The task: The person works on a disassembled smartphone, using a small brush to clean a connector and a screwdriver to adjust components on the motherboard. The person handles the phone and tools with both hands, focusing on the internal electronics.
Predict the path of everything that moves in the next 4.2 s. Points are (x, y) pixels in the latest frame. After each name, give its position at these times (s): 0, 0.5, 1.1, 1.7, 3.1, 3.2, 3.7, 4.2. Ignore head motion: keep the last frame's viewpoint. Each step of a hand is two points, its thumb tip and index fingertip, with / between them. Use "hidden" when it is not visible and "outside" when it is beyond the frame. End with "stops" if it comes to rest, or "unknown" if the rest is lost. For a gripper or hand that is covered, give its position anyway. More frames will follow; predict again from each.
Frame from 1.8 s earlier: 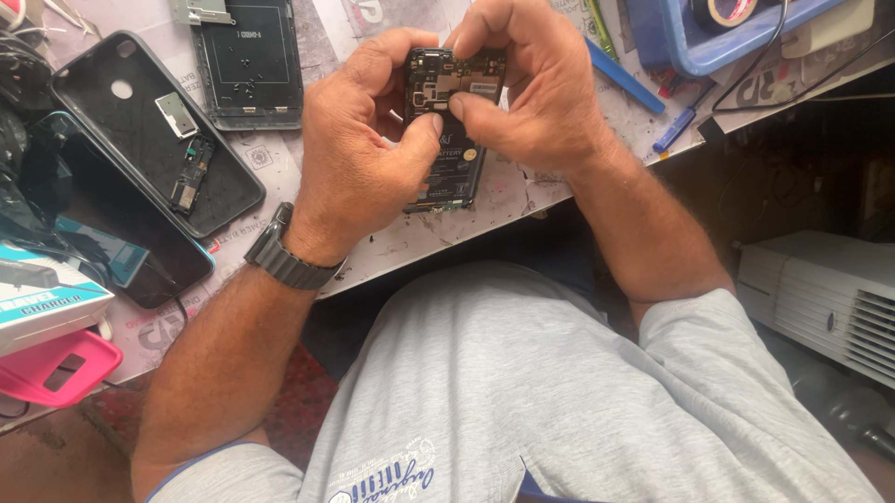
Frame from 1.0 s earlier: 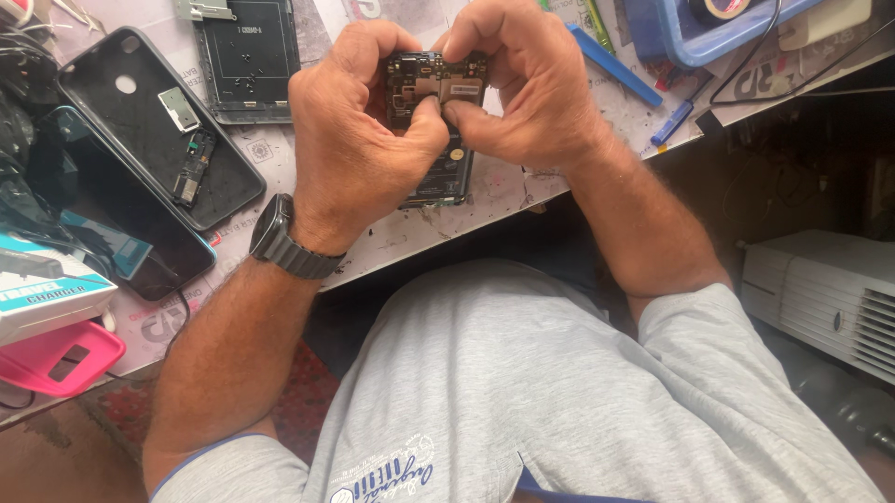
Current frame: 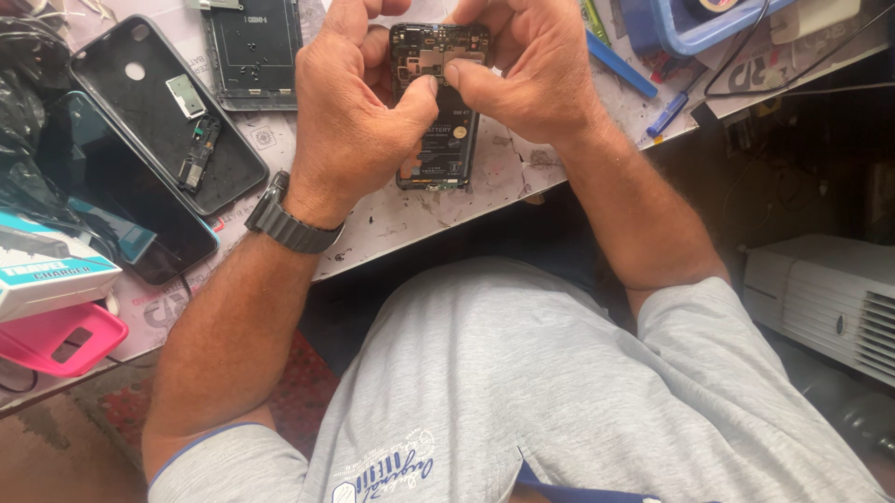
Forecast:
opened smartphone with exposed battery: (436, 110) (436, 110) (439, 111) (440, 109) (439, 103) (438, 109) (426, 125) (415, 120)
left hand: (429, 76)/outside (428, 81)/(393, 3) (420, 86)/(392, 7) (418, 83)/(386, 9) (434, 102)/(437, 52) (428, 100)/(432, 59) (418, 97)/(429, 65) (402, 86)/(392, 102)
right hand: (453, 71)/(464, 29) (452, 76)/(457, 26) (453, 75)/(463, 29) (446, 78)/(461, 34) (438, 12)/outside (455, 34)/(446, 6) (568, 76)/(574, 78) (464, 230)/(488, 214)

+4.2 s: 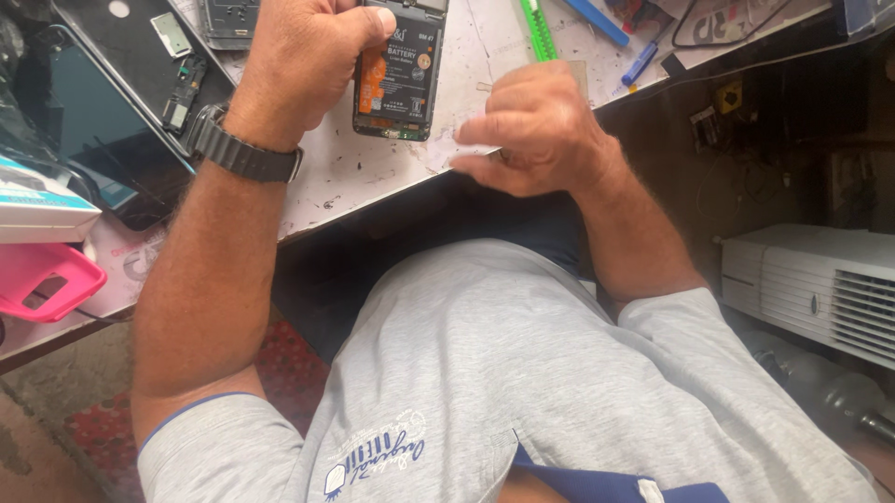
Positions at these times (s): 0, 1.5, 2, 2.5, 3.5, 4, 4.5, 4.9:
right hand: (452, 160)/(475, 141) (452, 94)/(478, 64) (468, 82)/(484, 59) (467, 79)/(485, 58) (457, 77)/(481, 60) stops

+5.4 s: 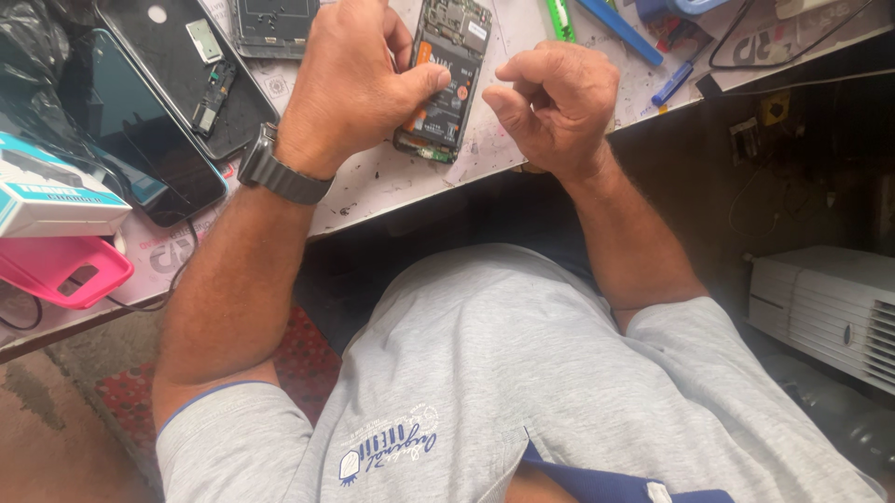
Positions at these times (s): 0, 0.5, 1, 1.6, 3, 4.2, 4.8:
left hand: (446, 74)/(405, 61) (447, 81)/(440, 47) (445, 86)/(445, 56) (448, 88)/(449, 56) (447, 91)/(448, 60) stops
right hand: (482, 96)/(509, 77) (482, 93)/(506, 75) (482, 95)/(507, 76) (478, 93)/(497, 55) stops

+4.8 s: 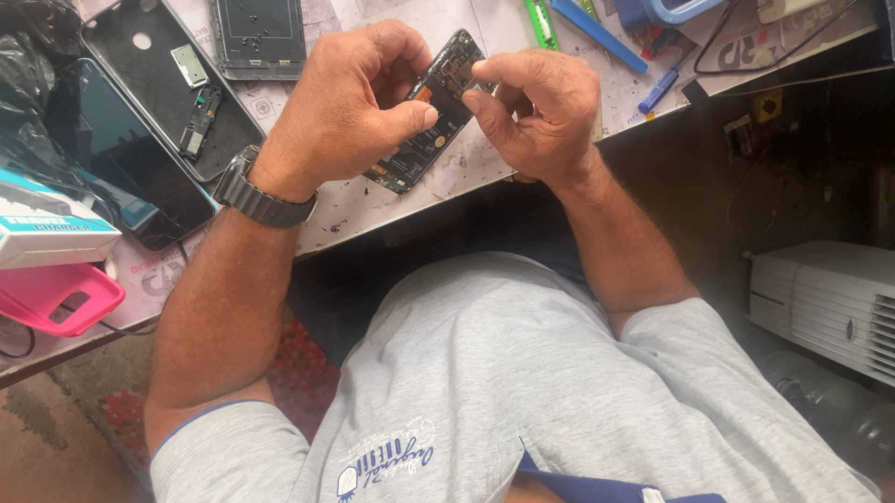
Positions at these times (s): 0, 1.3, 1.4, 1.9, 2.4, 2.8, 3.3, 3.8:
left hand: (428, 110)/(429, 79) (427, 106)/(425, 80) (426, 103)/(424, 81) (425, 102)/(425, 82) (424, 99)/(424, 79) (418, 97)/(412, 75) stops
right hand: (462, 94)/(480, 69) (463, 87)/(481, 62) (465, 86)/(483, 60) (465, 82)/(482, 52) (466, 82)/(482, 50) (469, 77)/(489, 42) (472, 75)/(499, 23) (474, 78)/(495, 63)

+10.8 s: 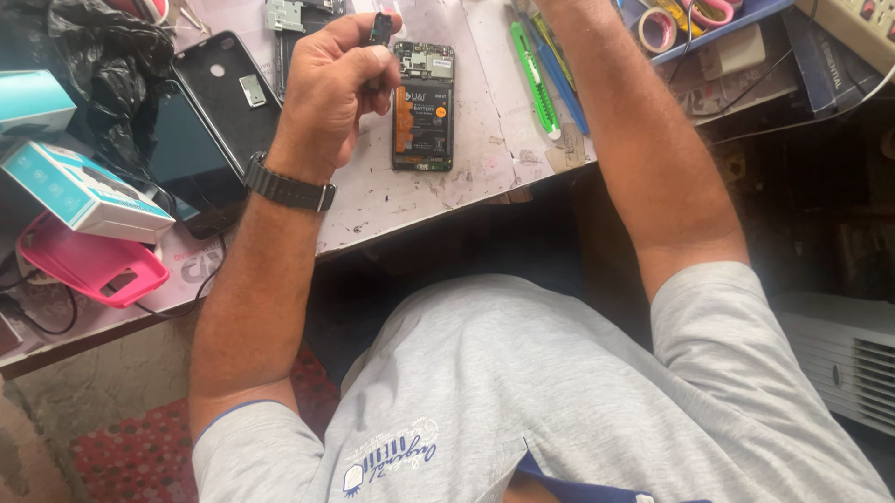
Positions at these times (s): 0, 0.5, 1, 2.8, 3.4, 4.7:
small black phone speaker module: (378, 46) (355, 45) (378, 29) (363, 27) stops
clear spray bottle: hidden hidden outside (512, 32) (465, 121) (465, 108)
left hand: (384, 50)/(401, 19) (350, 12)/(396, 19) (358, 8)/(392, 19) (347, 20)/outside (357, 29)/(394, 11) (364, 39)/(399, 21)

